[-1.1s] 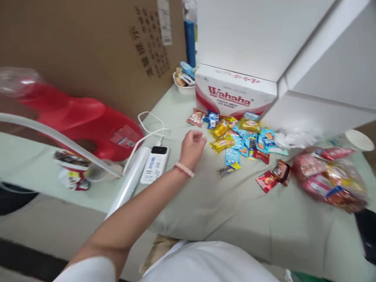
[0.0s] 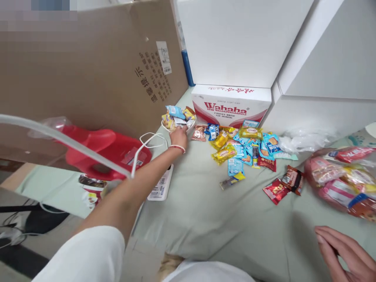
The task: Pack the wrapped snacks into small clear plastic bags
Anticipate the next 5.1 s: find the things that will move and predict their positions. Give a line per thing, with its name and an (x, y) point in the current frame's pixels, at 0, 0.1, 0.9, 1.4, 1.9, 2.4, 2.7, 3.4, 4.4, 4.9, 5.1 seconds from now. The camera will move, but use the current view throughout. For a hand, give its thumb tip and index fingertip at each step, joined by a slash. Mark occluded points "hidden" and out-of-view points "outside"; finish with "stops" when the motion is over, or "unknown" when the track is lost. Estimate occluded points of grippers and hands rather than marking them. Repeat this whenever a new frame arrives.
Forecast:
white bowl of snacks: (179, 120) (181, 126) (193, 147) stops
clear plastic wrap piece: hidden hidden (286, 143) (238, 214) (232, 221) (223, 219) (222, 229) (229, 235) (239, 232) (239, 230) (233, 230)
left hand: (184, 132)/(187, 130) (186, 142)/(189, 139) (184, 238)/(190, 233) (218, 235)/(219, 220) (216, 219)/(214, 217) (222, 226)/(220, 226) (214, 222)/(209, 222) (229, 258)/(222, 227) (243, 249)/(227, 204) (232, 214)/(235, 214) (216, 212)/(221, 213)

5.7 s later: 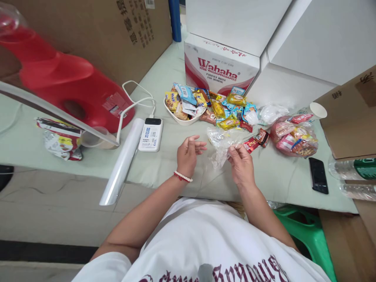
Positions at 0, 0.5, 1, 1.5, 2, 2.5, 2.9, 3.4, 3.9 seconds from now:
clear plastic wrap piece: (223, 146) (217, 146) (210, 155) (215, 160) (215, 165) (215, 165) (215, 165) (215, 165) (213, 159)
yellow wrapped snack: (228, 123) (228, 123) (228, 123) (228, 123) (227, 123) (229, 147) (211, 153) (214, 160) (214, 160)
left hand: (194, 135)/(200, 138) (213, 150)/(213, 160) (187, 140)/(183, 149) (201, 164)/(209, 155) (193, 159)/(199, 151) (201, 172)/(199, 152) (198, 170)/(197, 154) (188, 179)/(199, 170) (188, 152)/(188, 156)
right hand: (230, 146)/(230, 151) (228, 150)/(225, 151) (241, 147)/(242, 152) (236, 151)/(237, 156) (238, 127)/(232, 121) (235, 150)/(230, 154) (216, 161)/(213, 147) (221, 191)/(217, 170) (237, 158)/(235, 163)

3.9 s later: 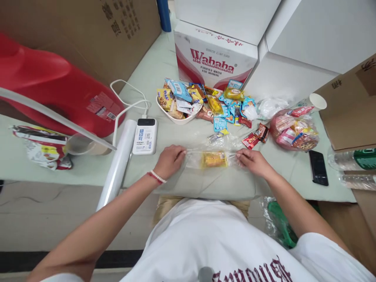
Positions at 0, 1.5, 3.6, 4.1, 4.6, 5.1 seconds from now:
clear plastic wrap piece: (213, 159) (221, 155) hidden hidden hidden hidden
clear plastic wrap piece: hidden hidden (267, 108) (261, 116) (213, 158) (206, 160)
left hand: (186, 153)/(186, 156) (210, 154)/(211, 146) (192, 173)/(193, 173) (198, 165)/(199, 166) (214, 158)/(209, 162) (189, 158)/(188, 159)
right hand: (237, 157)/(236, 161) (231, 157)/(233, 151) (275, 115)/(274, 114) (267, 116)/(267, 115) (218, 159)/(216, 148) (235, 164)/(235, 164)

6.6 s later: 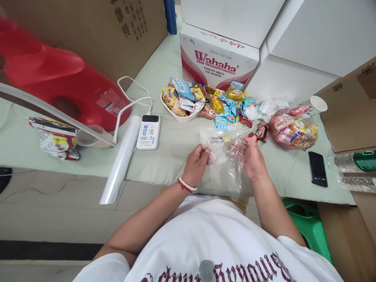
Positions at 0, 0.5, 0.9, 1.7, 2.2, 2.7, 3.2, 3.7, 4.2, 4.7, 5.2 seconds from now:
clear plastic wrap piece: (225, 153) (222, 159) (219, 160) (212, 159) (215, 163) (215, 163) (215, 163) (218, 161) (217, 153) (220, 147) (213, 151)
brown snack packet: (207, 112) (207, 112) (207, 112) (207, 112) (204, 111) (219, 160) (218, 158) (218, 158) (218, 158) (218, 158) (223, 159)
left hand: (212, 148)/(210, 153) (200, 146)/(202, 153) (213, 146)/(208, 155) (185, 152)/(175, 138) (203, 170)/(203, 151) (199, 171)/(196, 150) (188, 188)/(194, 186) (192, 148)/(187, 157) (196, 144)/(188, 152) (207, 159)/(213, 153) (216, 161)/(222, 159)
right hand: (251, 136)/(239, 139) (233, 148)/(231, 154) (232, 150)/(229, 154) (242, 150)/(241, 152) (207, 115)/(204, 108) (217, 152)/(214, 154) (233, 189)/(229, 182) (237, 157)/(238, 154) (242, 158)/(242, 162) (225, 134)/(224, 125) (226, 152)/(222, 152)

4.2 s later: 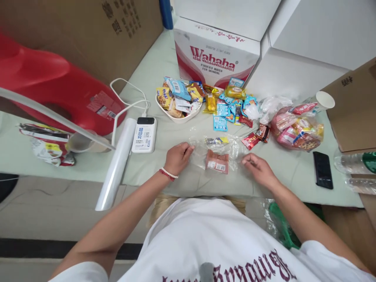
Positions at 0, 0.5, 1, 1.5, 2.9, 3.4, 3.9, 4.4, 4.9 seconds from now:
clear plastic wrap piece: (216, 157) (219, 151) (212, 154) (222, 160) (252, 145) (281, 135) (320, 121) stops
brown snack packet: (217, 162) (217, 162) (223, 162) (217, 159) (252, 146) (281, 135) (320, 121) stops
clear plastic wrap piece: hidden hidden hidden hidden hidden (263, 116) (263, 116) (262, 115) (215, 160)
left hand: (194, 147)/(186, 155) (205, 164)/(211, 158) (215, 165)/(221, 162) (200, 153)/(196, 146) (226, 169)/(225, 152) (197, 170)/(197, 169) (192, 173)/(193, 170) (187, 177)/(188, 176) (213, 158)/(211, 161)
right hand: (243, 161)/(243, 165) (225, 136)/(224, 126) (225, 155)/(222, 155) (223, 170)/(211, 165) (260, 151)/(260, 141) unknown

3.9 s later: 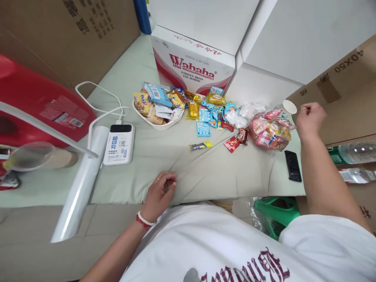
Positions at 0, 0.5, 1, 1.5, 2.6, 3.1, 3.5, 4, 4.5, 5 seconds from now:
clear plastic wrap piece: (241, 121) (241, 120) (200, 166) (198, 167) (197, 162) (194, 164) (194, 162) (197, 156) (197, 159) (207, 162)
left hand: (175, 182)/(177, 178) (170, 186)/(172, 185) (197, 164)/(195, 167) (185, 166)/(182, 171) (184, 173)/(192, 163) (187, 167)/(185, 171) (196, 172)/(188, 178) (185, 168)/(185, 172) (175, 163)/(172, 166) (179, 155)/(177, 160)
right hand: (302, 107)/(297, 108) (240, 127)/(238, 128) (204, 168)/(206, 171) (212, 167)/(215, 164) (217, 169)/(218, 161) (189, 179)/(190, 171) (191, 180)/(193, 166) (194, 170)/(196, 161) (216, 150)/(218, 155) (225, 152)/(227, 148)

